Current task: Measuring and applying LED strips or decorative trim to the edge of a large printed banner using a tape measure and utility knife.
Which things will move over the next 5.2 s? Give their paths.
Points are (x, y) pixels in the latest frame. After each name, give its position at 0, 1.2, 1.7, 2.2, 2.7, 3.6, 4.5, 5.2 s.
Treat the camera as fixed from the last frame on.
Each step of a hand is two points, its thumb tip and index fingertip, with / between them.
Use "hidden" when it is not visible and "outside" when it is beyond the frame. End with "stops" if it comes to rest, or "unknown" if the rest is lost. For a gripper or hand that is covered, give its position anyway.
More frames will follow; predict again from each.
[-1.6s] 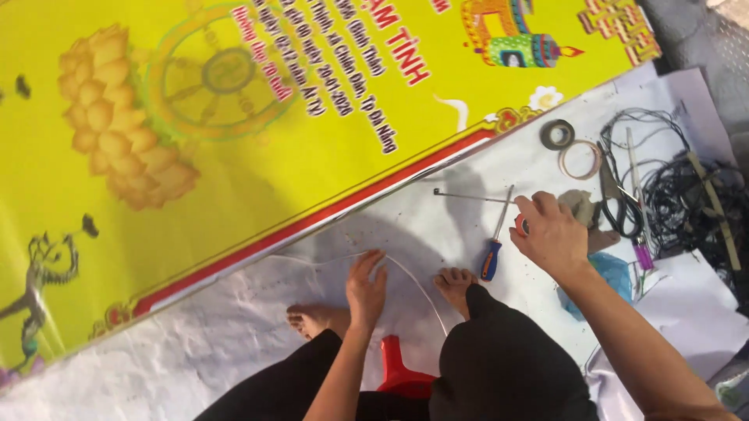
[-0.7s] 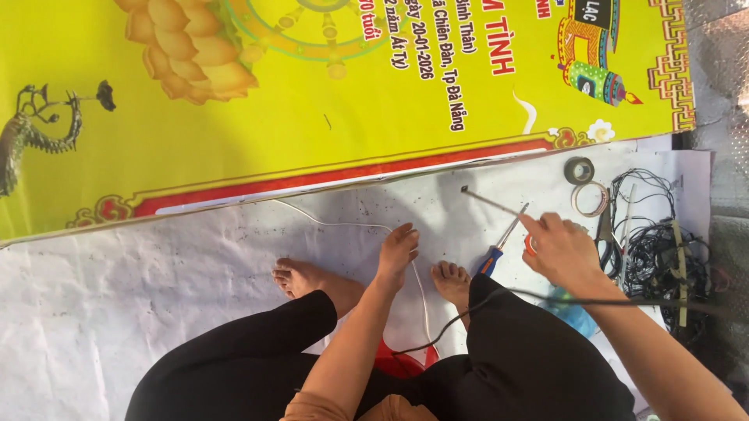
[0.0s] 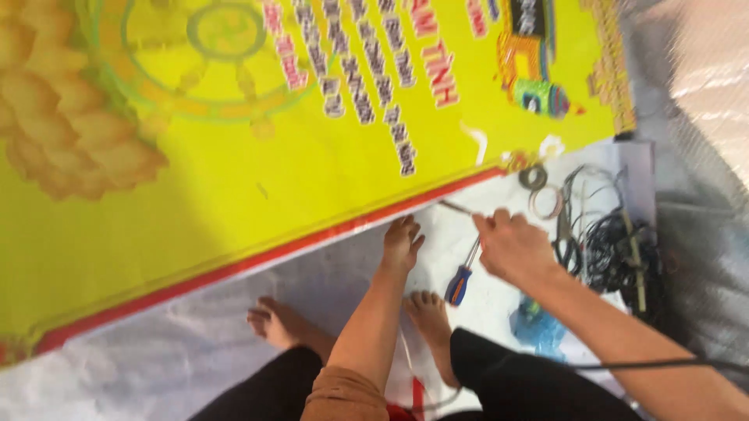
orange tape measure: hidden hidden hidden (513, 227) (480, 238) (182, 337) outside outside
left hand: (413, 222)/(404, 213) (416, 196)/(425, 198) (420, 205)/(427, 203) (428, 216)/(425, 206) (179, 226)/(167, 209) outside outside outside
right hand: (491, 244)/(489, 217) (499, 212)/(484, 183) (498, 216)/(492, 199) (509, 245)/(515, 220) (470, 265)/(450, 214) (154, 363)/(160, 318) outside outside

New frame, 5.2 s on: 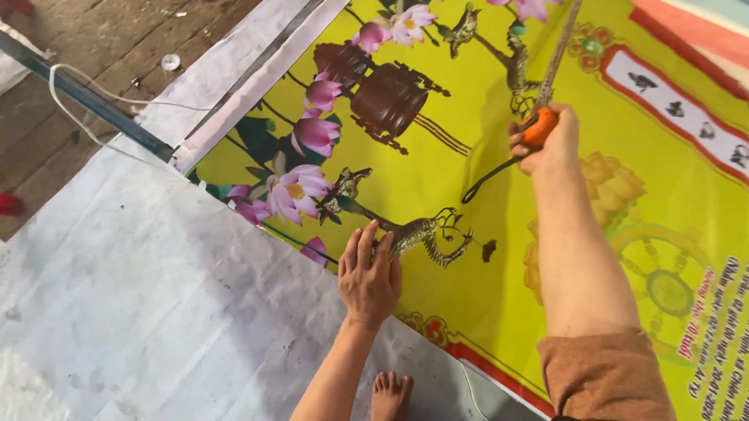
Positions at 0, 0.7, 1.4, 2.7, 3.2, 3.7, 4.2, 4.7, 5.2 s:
orange tape measure: (538, 127) (433, 246) (386, 327) (381, 330) (435, 344) (481, 374) (456, 371) (434, 350) (429, 348)
left hand: (398, 254)/(392, 235) (387, 259)/(392, 236) (378, 300)/(380, 292) (386, 288)/(382, 277) (432, 293)/(425, 276) (480, 327)/(481, 302) (450, 327)/(445, 306) (417, 317)/(412, 298) (403, 319)/(398, 300)
right hand: (556, 98)/(539, 115) (451, 220)/(438, 228) (396, 312)/(393, 309) (393, 306)/(381, 302) (451, 324)/(439, 318) (500, 350)/(485, 349) (477, 350)/(464, 346) (448, 337)/(444, 330) (443, 333)/(438, 329)

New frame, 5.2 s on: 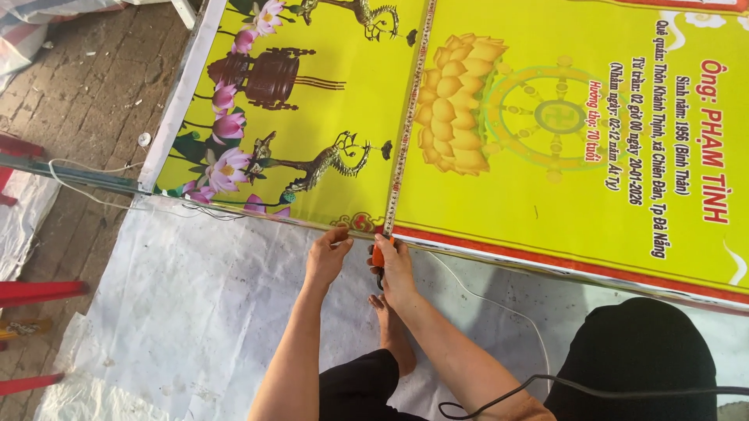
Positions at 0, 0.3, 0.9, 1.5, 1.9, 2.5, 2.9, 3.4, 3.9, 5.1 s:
orange tape measure: (378, 255) (378, 257) (408, 252) (461, 262) (458, 282) (456, 281) (459, 282) (541, 280) (663, 318) (691, 339)
left hand: (349, 242)/(344, 231) (355, 241)/(352, 228) (363, 238)/(361, 226) (365, 235)/(362, 221) (362, 235)/(360, 221) (354, 242)/(351, 231) (354, 241)/(352, 232) (352, 239)/(352, 232) (351, 242)/(349, 233) (340, 233)/(337, 232)
right hand: (379, 236)/(385, 240) (380, 239)/(388, 241) (407, 228)/(409, 225) (463, 237)/(462, 242) (458, 262)/(461, 262) (456, 259)/(453, 264) (459, 262)/(460, 263) (548, 257)/(538, 258) (672, 292)/(658, 300) (711, 324)/(688, 321)

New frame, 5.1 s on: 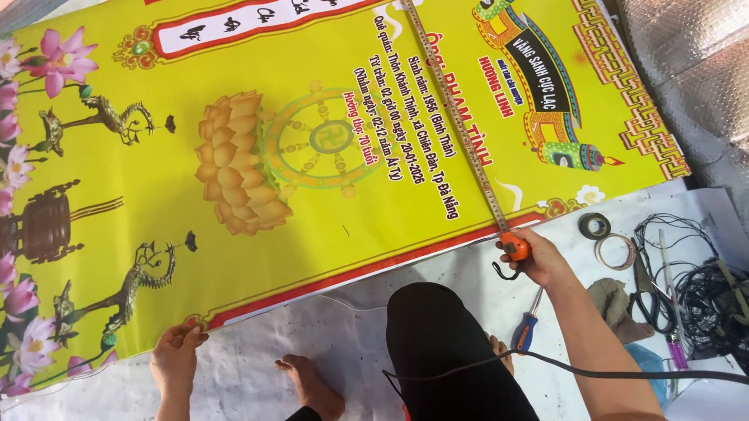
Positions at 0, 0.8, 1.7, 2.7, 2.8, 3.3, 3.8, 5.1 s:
orange tape measure: (514, 247) (511, 248) (590, 358) (582, 375) (581, 369) stops
gray-brown cloth rags: (614, 308) (614, 308) (614, 308) (614, 308) (614, 308) (615, 304) (576, 262) (506, 199)
left hand: (196, 330)/(192, 330) (194, 326)/(193, 329) (237, 321)/(230, 306) (312, 323)/(307, 308) (335, 337)/(332, 322) (310, 315)/(312, 313) (436, 256)/(439, 249) (449, 240)/(443, 230)
right hand: (516, 229)/(507, 233) (509, 229)/(503, 234) (587, 352)/(591, 332) (570, 375)/(592, 373) (575, 372)/(587, 369) (601, 334)/(604, 337) (582, 279)/(586, 271) (460, 235)/(467, 226)

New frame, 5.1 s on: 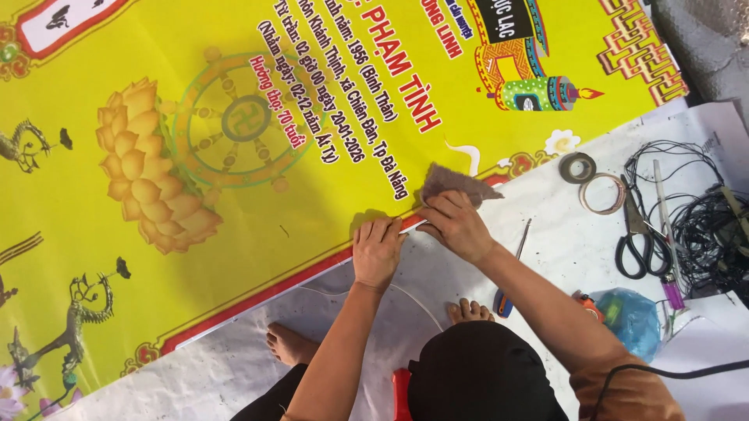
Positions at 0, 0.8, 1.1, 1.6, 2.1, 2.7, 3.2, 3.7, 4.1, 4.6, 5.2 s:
blue-handled screwdriver: (510, 284) (516, 269) (558, 257) (532, 239) (514, 240) (513, 238) (505, 248) (503, 244) (490, 211) (494, 203) (494, 206)
gray-brown cloth rags: (454, 188) (393, 241) (377, 249) (354, 262) stops
left hand: (407, 232)/(399, 219) (411, 240)/(395, 243) (413, 236)/(411, 215) (409, 230)/(408, 213) stops
right hand: (415, 227)/(422, 214) (499, 290)/(524, 274) (518, 247)/(552, 250) (509, 211)/(517, 215) (499, 217)/(507, 221) (488, 215)/(491, 221) (487, 220)/(490, 224) (480, 222)/(485, 225) (466, 200)/(473, 187) (470, 193)/(472, 185) (469, 193)/(471, 186)

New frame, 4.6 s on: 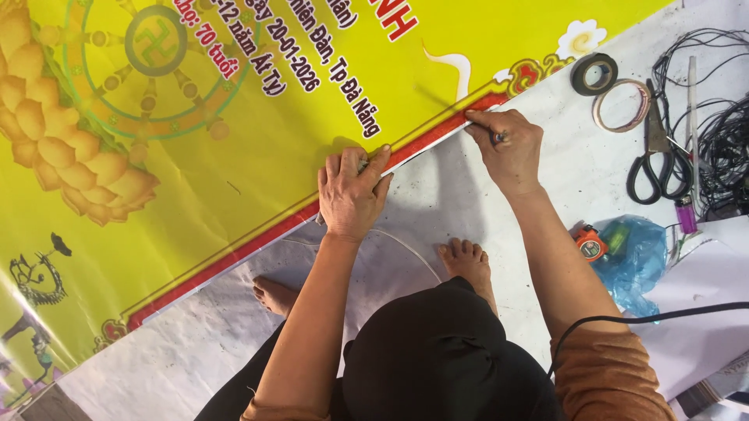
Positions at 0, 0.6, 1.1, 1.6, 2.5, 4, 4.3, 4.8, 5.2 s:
blue-handled screwdriver: (496, 137) (496, 141) (556, 106) (512, 74) (503, 117) (508, 111) (541, 90) (593, 75) (596, 70)
gray-brown cloth rags: (322, 218) (322, 217) (324, 212) (326, 213) (373, 180) (377, 181) (378, 178) (381, 181) (382, 183)
left hand: (386, 176)/(387, 151) (384, 177)/(386, 152) (389, 173)/(387, 149) (390, 176)/(388, 150) (432, 146)/(466, 114) (429, 140)/(463, 113) (431, 136)/(462, 111) (435, 138)/(468, 117) (441, 141)/(465, 114)
right hand: (466, 124)/(468, 113) (465, 124)/(466, 115) (525, 71)/(519, 88) (463, 67)/(468, 72) (485, 107)/(481, 133) (496, 100)/(489, 127) (529, 75)/(523, 106) (573, 46)/(579, 81) (581, 40)/(577, 83)

